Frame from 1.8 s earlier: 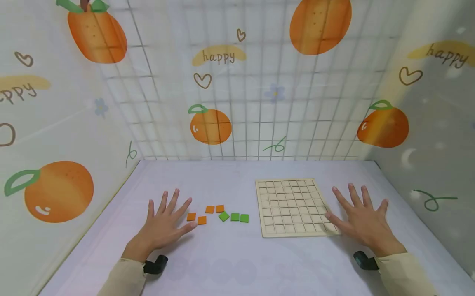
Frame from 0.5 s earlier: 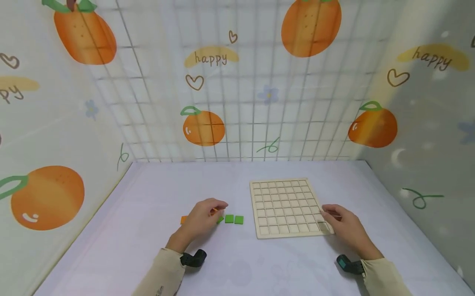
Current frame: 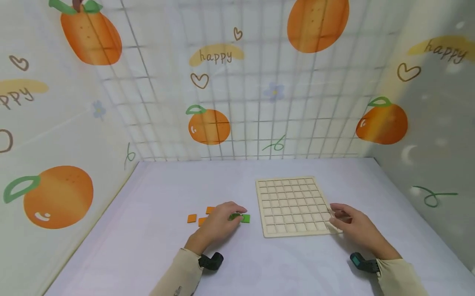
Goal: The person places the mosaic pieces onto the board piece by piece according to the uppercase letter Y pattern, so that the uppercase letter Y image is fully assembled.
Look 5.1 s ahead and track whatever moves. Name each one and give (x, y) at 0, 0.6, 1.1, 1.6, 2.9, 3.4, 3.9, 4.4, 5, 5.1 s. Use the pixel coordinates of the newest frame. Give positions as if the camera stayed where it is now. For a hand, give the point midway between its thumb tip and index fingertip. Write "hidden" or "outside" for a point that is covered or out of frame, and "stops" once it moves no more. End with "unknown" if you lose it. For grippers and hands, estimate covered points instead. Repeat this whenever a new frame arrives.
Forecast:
green square mosaic tile: (246, 219) (246, 219) (246, 219) (245, 217) (247, 212) (255, 212) (261, 216) (266, 212) (270, 214) (272, 213)
left hand: (243, 215) (244, 219) (247, 218) (245, 218) (247, 211) (254, 209) (262, 215) (266, 213) (270, 213) (272, 213)
right hand: (327, 212) (323, 220) (323, 222) (320, 222) stops

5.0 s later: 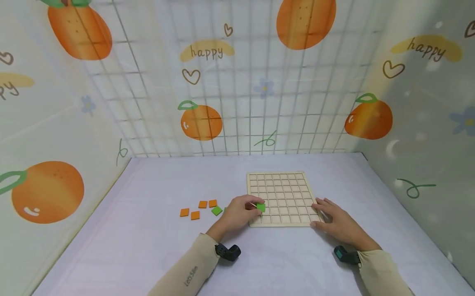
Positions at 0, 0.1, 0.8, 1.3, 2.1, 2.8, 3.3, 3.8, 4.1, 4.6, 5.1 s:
green square mosaic tile: (260, 207) (262, 207) (274, 211) (278, 211) (282, 215) stops
left hand: (261, 207) (262, 206) (273, 207) (277, 209) (282, 213) stops

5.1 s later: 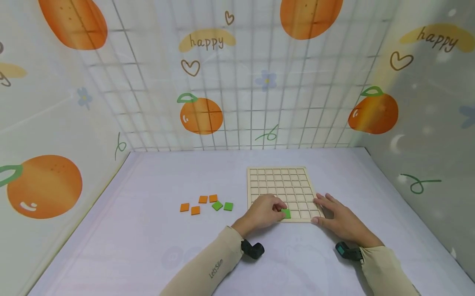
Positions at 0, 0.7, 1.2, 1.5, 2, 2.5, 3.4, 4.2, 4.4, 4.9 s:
left hand: (283, 212) (283, 211) (282, 209) (276, 204) (259, 200) (230, 193) (220, 197) (229, 203) stops

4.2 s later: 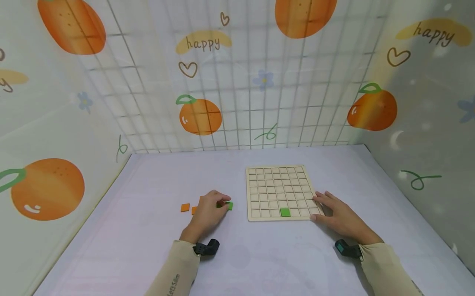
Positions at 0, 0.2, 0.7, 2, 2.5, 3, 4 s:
green square mosaic tile: (229, 206) (229, 206) (228, 205) (230, 200) (237, 199) (252, 200) (263, 205)
left hand: (228, 203) (229, 204) (229, 204) (230, 200) (238, 196) (252, 197) (263, 201)

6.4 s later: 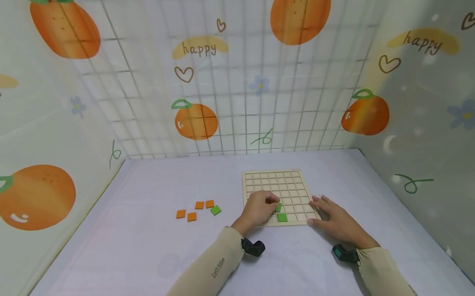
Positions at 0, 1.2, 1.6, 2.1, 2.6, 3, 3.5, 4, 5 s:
left hand: (277, 202) (279, 204) (279, 206) (277, 206) (277, 206) (277, 206) (276, 206) (264, 206) (216, 198)

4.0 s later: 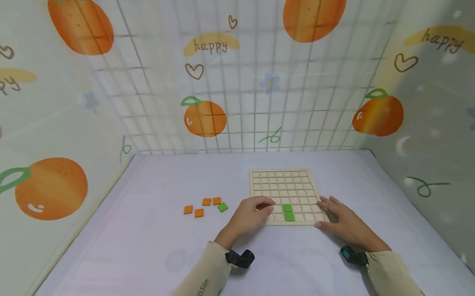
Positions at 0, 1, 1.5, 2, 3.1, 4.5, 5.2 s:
green square mosaic tile: (223, 207) (223, 207) (223, 207) (223, 207) (224, 207) (228, 203) (241, 201)
left hand: (272, 205) (223, 195) (221, 200) (222, 204) (223, 206) (227, 202) (239, 199)

